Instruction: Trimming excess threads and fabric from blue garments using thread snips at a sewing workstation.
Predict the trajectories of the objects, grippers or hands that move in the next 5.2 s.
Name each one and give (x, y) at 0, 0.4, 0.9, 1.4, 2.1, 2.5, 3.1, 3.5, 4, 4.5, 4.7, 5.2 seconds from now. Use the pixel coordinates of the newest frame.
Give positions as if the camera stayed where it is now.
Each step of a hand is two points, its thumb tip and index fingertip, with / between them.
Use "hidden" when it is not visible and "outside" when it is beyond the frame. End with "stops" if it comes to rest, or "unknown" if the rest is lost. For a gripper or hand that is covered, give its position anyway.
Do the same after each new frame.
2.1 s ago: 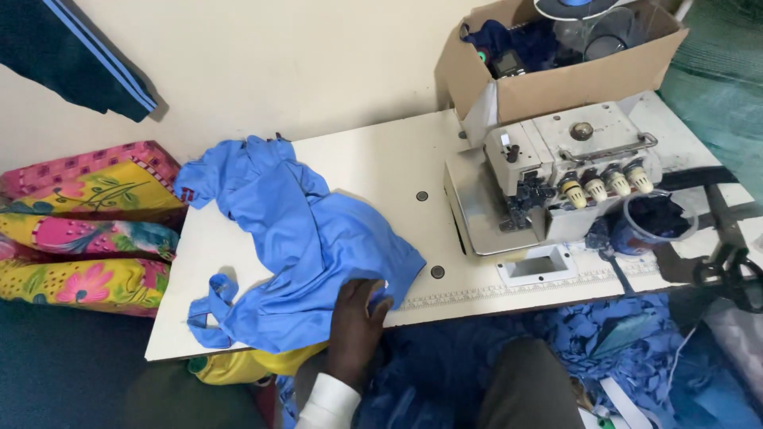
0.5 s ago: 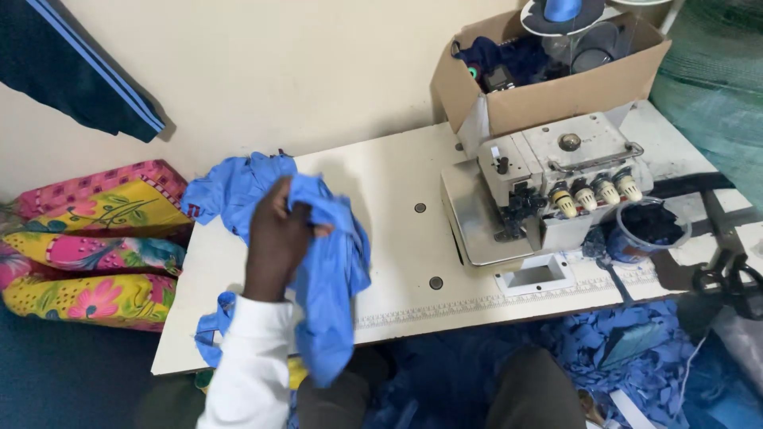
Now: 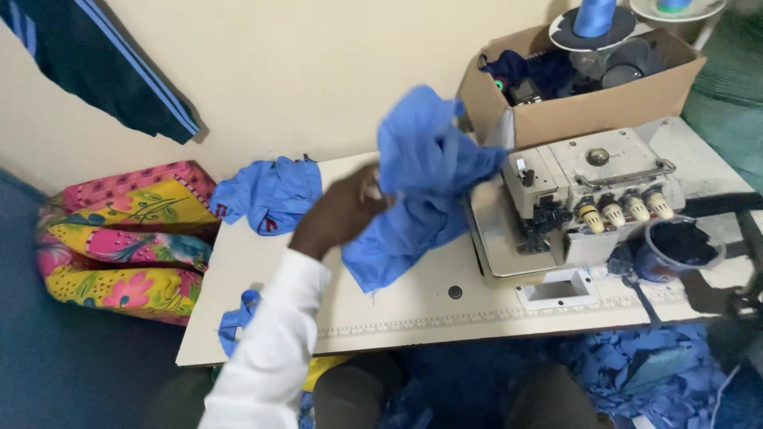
blue shirt with red sleeve marks: (417, 185) (412, 224) stops
left hand: (385, 196)/(390, 170) (318, 425)/(323, 407) outside outside outside outside outside outside outside outside outside outside

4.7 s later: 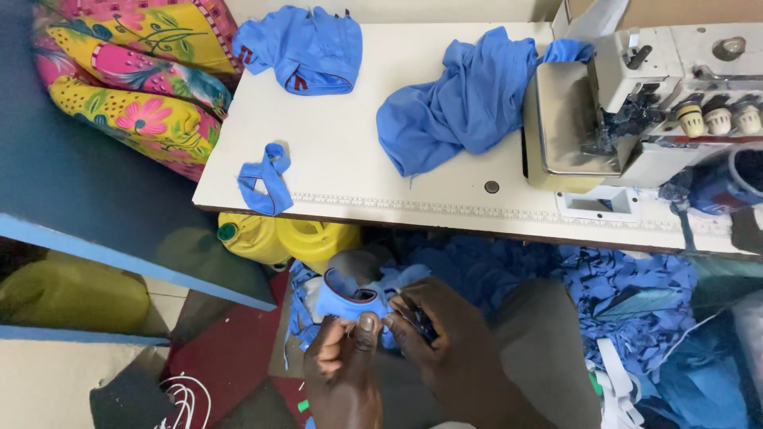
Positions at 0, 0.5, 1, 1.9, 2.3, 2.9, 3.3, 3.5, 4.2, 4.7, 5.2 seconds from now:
thread snips: (416, 317) (402, 312) (415, 305) (403, 317) (405, 319) (421, 323) (420, 313) (417, 305) (417, 304) (445, 300) (443, 299)
blue collar band with red piping: (352, 298) (359, 289) (330, 286) (341, 296) (341, 301) (342, 298) (348, 296) (350, 291) (361, 284) (211, 306) (218, 381)
blue shirt with red-piped collar: (405, 284) (405, 284) (405, 284) (405, 284) (405, 284) (405, 284) (405, 284) (405, 284) (405, 284) (412, 307) (405, 312)
left hand: (369, 316)/(371, 344) (371, 301)/(366, 328) (339, 299)/(336, 319) (362, 309)/(362, 316) (366, 312)/(376, 312) (359, 316)/(360, 325) (366, 308)/(347, 353) (365, 303)/(349, 345) (371, 299)/(373, 297) (156, 323)/(162, 323) (190, 360)/(207, 364)
right hand: (389, 319)/(395, 314) (382, 317)/(394, 327) (392, 311)/(396, 318) (410, 308)/(419, 355) (409, 307)/(409, 349) (424, 295)/(418, 333) (393, 315)/(397, 310) (397, 320)/(398, 316) (393, 317)/(401, 326) (428, 314)/(428, 311) (430, 334)/(428, 319)

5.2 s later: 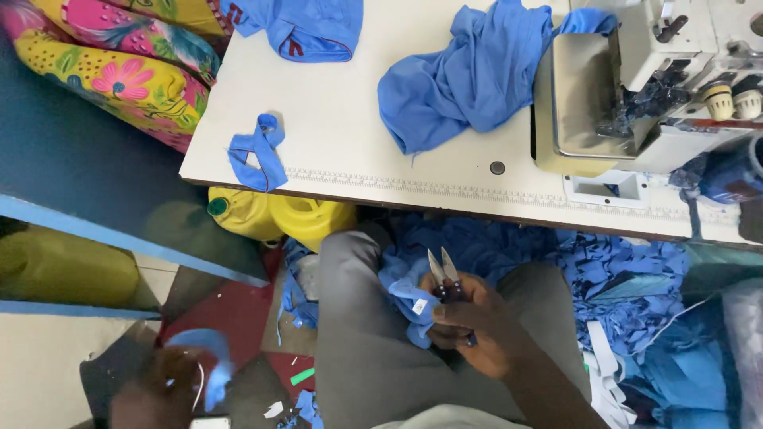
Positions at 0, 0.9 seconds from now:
thread snips: (447, 280) (498, 287)
blue shirt with red-piped collar: (411, 294) (488, 334)
left hand: (183, 334)/(201, 339) (442, 296)/(443, 297)
right hand: (433, 316)/(431, 300) (470, 294)/(478, 306)

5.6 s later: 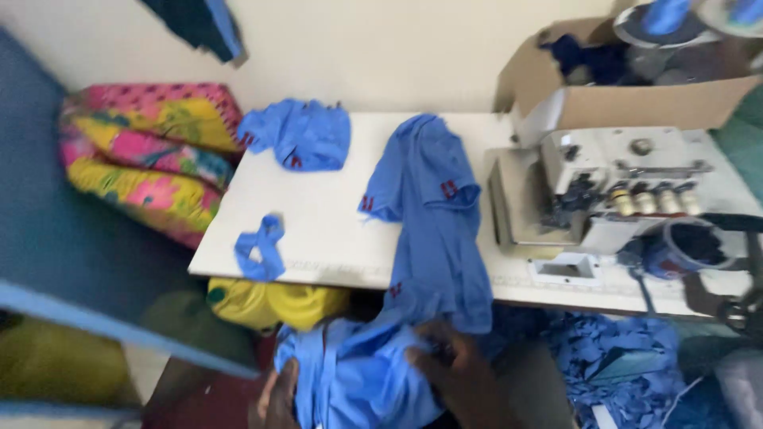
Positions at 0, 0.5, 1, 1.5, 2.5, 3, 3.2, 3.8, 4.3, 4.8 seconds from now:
thread snips: (439, 349) (444, 403) (377, 399) (417, 356) (392, 377) (376, 372) (381, 373) (401, 407) (406, 381) (388, 373)
blue shirt with red-piped collar: (358, 375) (333, 417) (309, 390) (348, 374) (344, 397) (339, 426) outside outside outside outside
left hand: (278, 364)/(274, 371) (217, 419)/(204, 390) (236, 392)/(255, 357) (306, 409)/(307, 414) (307, 407)/(301, 395) outside (286, 404)/(308, 410) (353, 416)/(360, 420) (367, 415)/(369, 415) outside
right hand: (412, 351)/(419, 332) (428, 411)/(431, 390) (358, 410)/(349, 384) (390, 368)/(391, 353) (368, 401)/(368, 377) (364, 384)/(376, 394) (369, 384)/(393, 400) (372, 422)/(377, 394) (397, 394)/(400, 412) (374, 394)/(384, 398)

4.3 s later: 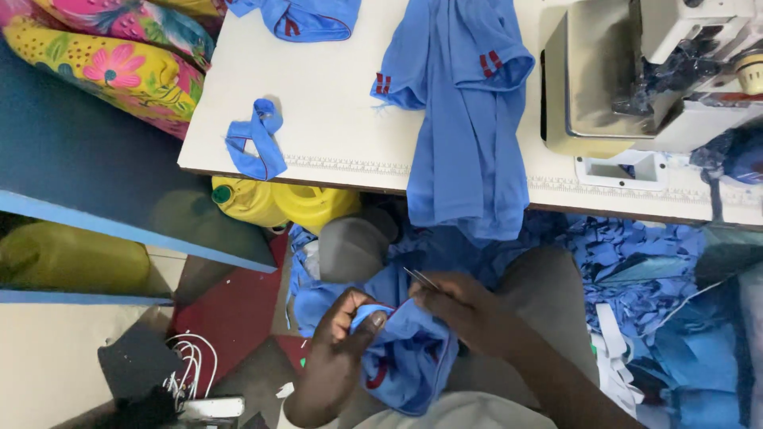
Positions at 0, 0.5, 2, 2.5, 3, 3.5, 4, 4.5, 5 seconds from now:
thread snips: (424, 282) (405, 276) (429, 324) (421, 331) (429, 324) (424, 328) (421, 329) (471, 288) (435, 330)
blue shirt with red-piped collar: (405, 352) (427, 362) (404, 289) (409, 291) (399, 290) (398, 289) (403, 291) (403, 306) (402, 306)
left hand: (381, 314)/(382, 314) (422, 339)/(424, 334) (376, 299)/(388, 273) (380, 306)/(398, 297) (369, 299)/(381, 276) (375, 304)/(389, 303) (377, 304)/(395, 299) (393, 327)/(407, 323) (372, 316)/(396, 308)
right hand: (414, 295)/(417, 312) (390, 298)/(401, 301) (425, 336)/(385, 338) (439, 324)/(402, 353) (426, 336)/(390, 329) (418, 345)/(381, 329) (417, 340)/(386, 339) (467, 297)/(444, 307) (436, 347)/(401, 336)

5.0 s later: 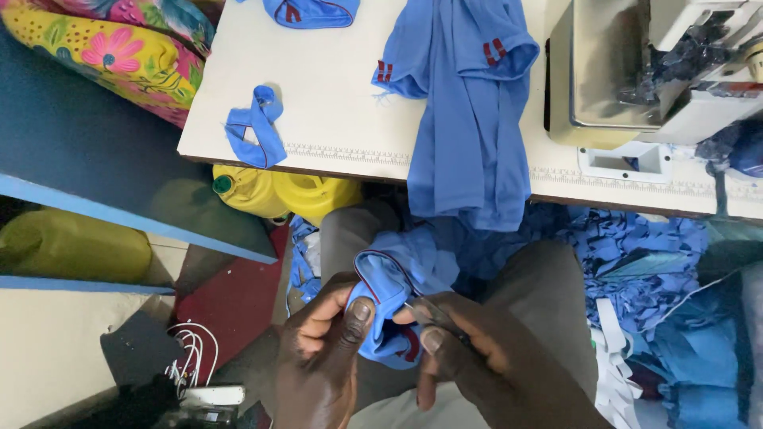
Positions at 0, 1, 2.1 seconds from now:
left hand: (365, 301)/(390, 294) (370, 306)/(389, 299) (376, 310)/(397, 310)

